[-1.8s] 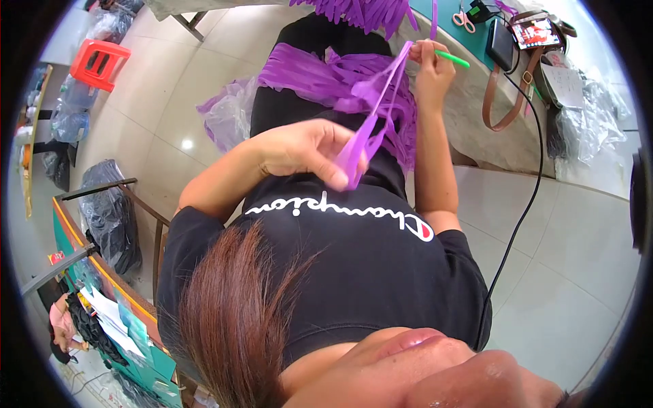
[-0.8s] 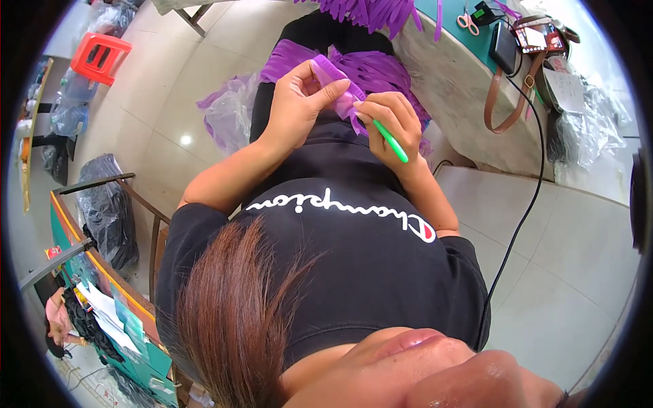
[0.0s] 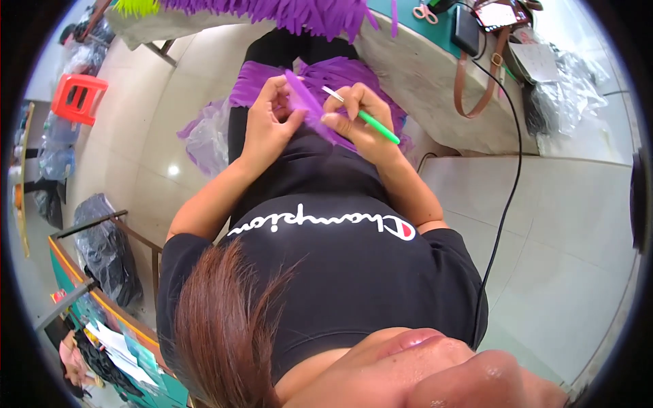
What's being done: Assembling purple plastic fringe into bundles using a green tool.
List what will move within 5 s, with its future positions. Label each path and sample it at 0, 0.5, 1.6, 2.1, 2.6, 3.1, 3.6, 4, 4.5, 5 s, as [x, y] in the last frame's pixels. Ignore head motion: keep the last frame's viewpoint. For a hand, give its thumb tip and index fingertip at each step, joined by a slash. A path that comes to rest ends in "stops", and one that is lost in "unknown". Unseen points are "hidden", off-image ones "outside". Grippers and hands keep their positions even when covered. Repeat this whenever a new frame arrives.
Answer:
green-handled craft knife: [371, 121] [447, 135] [397, 147] [400, 146] [429, 131] [520, 83] hidden [481, 58] [437, 117] [441, 140]
bundle of purple plastic strips: [345, 79] [345, 79] [345, 79] [344, 98] [378, 106] [421, 71] [534, 76] [425, 115] [340, 100] [340, 108]
purple plastic slotted strip: [318, 117] [331, 130] hidden hidden hidden hidden hidden hidden hidden hidden
left hand: [307, 111]/[297, 84] [251, 107]/[248, 94] [368, 170]/[385, 157] [456, 376]/[445, 371] [446, 384]/[438, 375] [409, 6]/outside [575, 84]/[539, 12] [433, 131]/[444, 104] [343, 98]/[354, 73] [342, 91]/[339, 76]
right hand: [328, 120]/[353, 116] [438, 174]/[442, 151] [378, 135]/[377, 139] [384, 135]/[391, 142] [413, 112]/[425, 122] [487, 22]/[520, 45] unknown

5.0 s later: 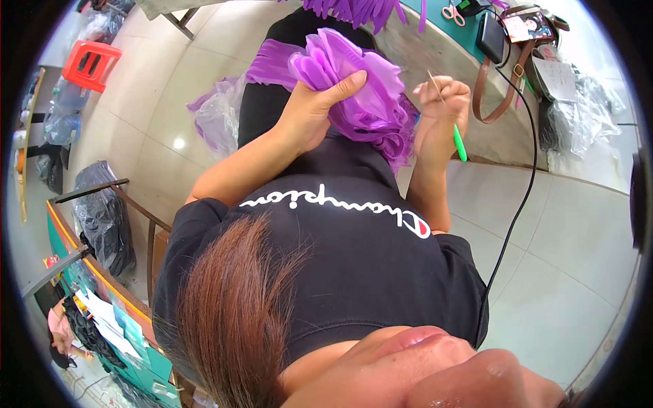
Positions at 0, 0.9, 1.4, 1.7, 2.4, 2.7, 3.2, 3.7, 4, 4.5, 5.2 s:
green-handled craft knife: [455, 135] [427, 116] [429, 114] [447, 93] [439, 100] [412, 109] [447, 96] [477, 52] [475, 78] [496, 44] [454, 16]
small pink scissors: [452, 12] [452, 12] [452, 12] [452, 12] [452, 12] [452, 12] [452, 12] [452, 12] [452, 12] [452, 12] [432, 67]
bundle of purple plastic strips: [359, 90] [358, 87] [361, 88] [363, 93] [360, 94] [354, 91] [372, 93] [380, 109] [369, 95] [369, 92] [379, 90]
left hand: [362, 75]/[360, 61] [365, 82]/[360, 68] [377, 101]/[373, 73] [368, 85]/[366, 73] [359, 78]/[363, 73] [353, 72]/[358, 68] [377, 103]/[380, 86] [382, 142]/[386, 136] [372, 94]/[374, 88] [371, 96]/[371, 88] [371, 99]/[366, 85]
right hand: [453, 95]/[445, 97] [395, 80]/[401, 78] [393, 83]/[395, 78] [410, 82]/[407, 79] [409, 86]/[400, 87] [383, 91]/[386, 90] [408, 79]/[409, 78] [451, 45]/[449, 47] [446, 72]/[437, 70] [475, 29]/[465, 27] [456, 19]/[470, 18]

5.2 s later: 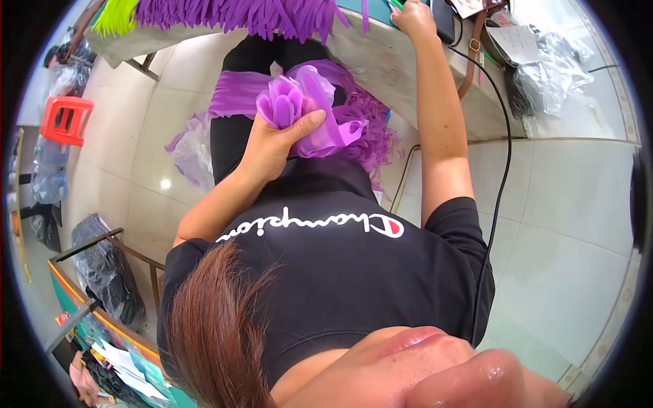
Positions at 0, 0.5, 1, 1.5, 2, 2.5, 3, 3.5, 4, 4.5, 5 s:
green-handled craft knife: [397, 5] [398, 119] [395, 135] [394, 134] [402, 130] [396, 76] [376, 42] [409, 100] outside [375, 131] [365, 138]
small pink scissors: [367, 73] [354, 125] [345, 140] [345, 140] [356, 137] [371, 66] [357, 38] [417, 100] [385, 11] stops
bundle of purple plastic strips: [309, 112] [300, 111] [295, 114] [297, 113] [305, 113] [315, 120] [320, 121] [306, 118] [314, 120] [303, 116] [301, 119]
left hand: [319, 115]/[312, 103] [310, 101]/[303, 94] [303, 99]/[295, 94] [310, 104]/[302, 103] [320, 114]/[309, 116] [329, 124]/[321, 119] [336, 133]/[332, 128] [305, 96]/[307, 97] stops
right hand: [399, 8]/[413, 4] [363, 123]/[360, 106] [357, 154]/[354, 131] [356, 153]/[351, 131] [372, 153]/[365, 131] [345, 79]/[357, 58] [362, 40]/[363, 29] [423, 100]/[388, 82] [380, 11]/[390, 15] [336, 119]/[337, 110] [330, 122]/[331, 111]

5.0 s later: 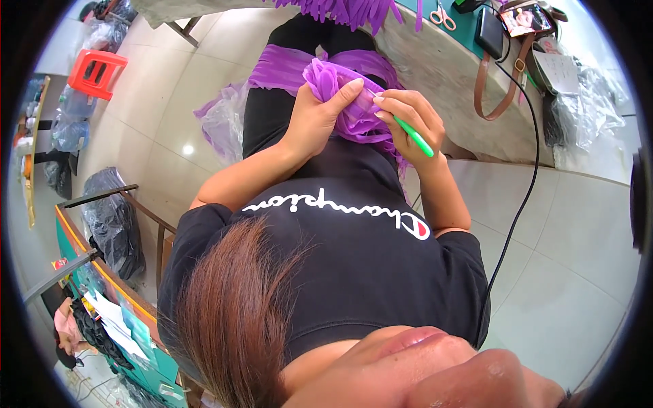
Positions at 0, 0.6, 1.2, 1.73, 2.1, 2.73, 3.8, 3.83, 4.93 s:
green-handled craft knife: [410, 133] [410, 104] [482, 114] [448, 114] [431, 114] [467, 69] [438, 136] [438, 136] [426, 130]
small pink scissors: [442, 15] [442, 15] [442, 15] [442, 15] [442, 15] [442, 15] [402, 118] [402, 118] [390, 111]
left hand: [357, 81]/[361, 84] [365, 91]/[364, 86] [335, 63]/[347, 53] [368, 85]/[379, 92] [363, 85]/[364, 83] [363, 93]/[367, 86] [362, 83]/[362, 82] [361, 82]/[362, 81] [367, 93]/[366, 88]
right hand: [378, 110]/[382, 99] [379, 87]/[396, 95] [458, 95]/[470, 102] [418, 88]/[436, 100] [395, 97]/[417, 105] [450, 36]/[434, 36] [416, 139]/[416, 119] [415, 140]/[414, 120] [404, 133]/[408, 117]

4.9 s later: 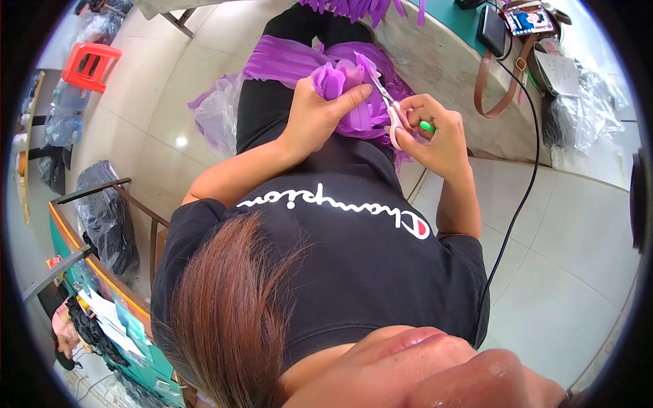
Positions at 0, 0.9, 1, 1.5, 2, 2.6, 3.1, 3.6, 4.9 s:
green-handled craft knife: [426, 126] [487, 83] [491, 87] [451, 4] [492, 59] [577, 94] [482, 14] [523, 51] [420, 124]
small pink scissors: [391, 106] [469, 75] [476, 82] hidden hidden hidden hidden outside outside
bundle of purple plastic strips: [354, 100] [368, 106] [367, 106] [346, 95] [342, 92] [325, 81] [384, 100] [395, 105] [367, 93]
purple plastic slotted strip: hidden hidden hidden [353, 76] [422, 62] [503, 92] [408, 44] [437, 37] [386, 94]
left hand: [368, 87]/[366, 82] [383, 112]/[382, 96] [382, 109]/[380, 95] [348, 70]/[345, 57] [319, 41]/[332, 40] [291, 30]/[296, 26] [414, 101]/[410, 78] [393, 82]/[406, 68] [385, 79]/[387, 75]
right hand: [404, 129]/[408, 112] [474, 76]/[481, 68] [476, 79]/[481, 73] [438, 8]/[443, 11] [479, 44]/[469, 47] [593, 86]/[583, 85] outside [500, 12]/[489, 12] [400, 79]/[420, 101]

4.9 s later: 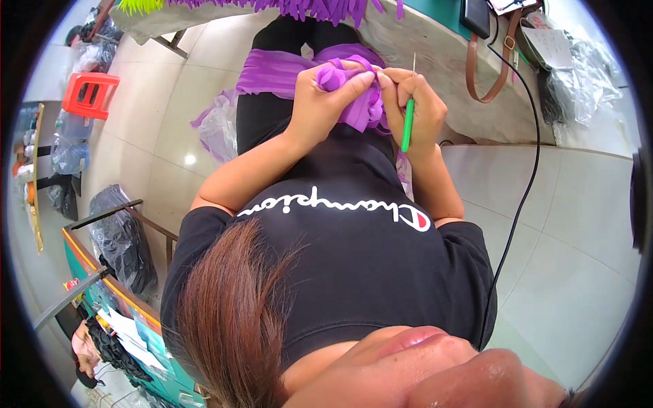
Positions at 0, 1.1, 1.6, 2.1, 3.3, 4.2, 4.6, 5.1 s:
green-handled craft knife: [408, 117] [425, 61] hidden hidden [444, 112] [440, 105] [440, 109] [457, 97]
bundle of purple plastic strips: [352, 94] [369, 124] [352, 103] [296, 25] [374, 90] [358, 102] [357, 100] [366, 100]
purple plastic slotted strip: [371, 92] [380, 79] outside hidden hidden hidden hidden hidden
left hand: [368, 78]/[370, 74] [390, 123]/[391, 122] [379, 89]/[386, 79] outside [377, 88]/[383, 72] [374, 97]/[376, 86] [371, 96]/[373, 85] [381, 111]/[382, 95]
right hand: [383, 75]/[405, 94] [394, 35]/[386, 54] unknown

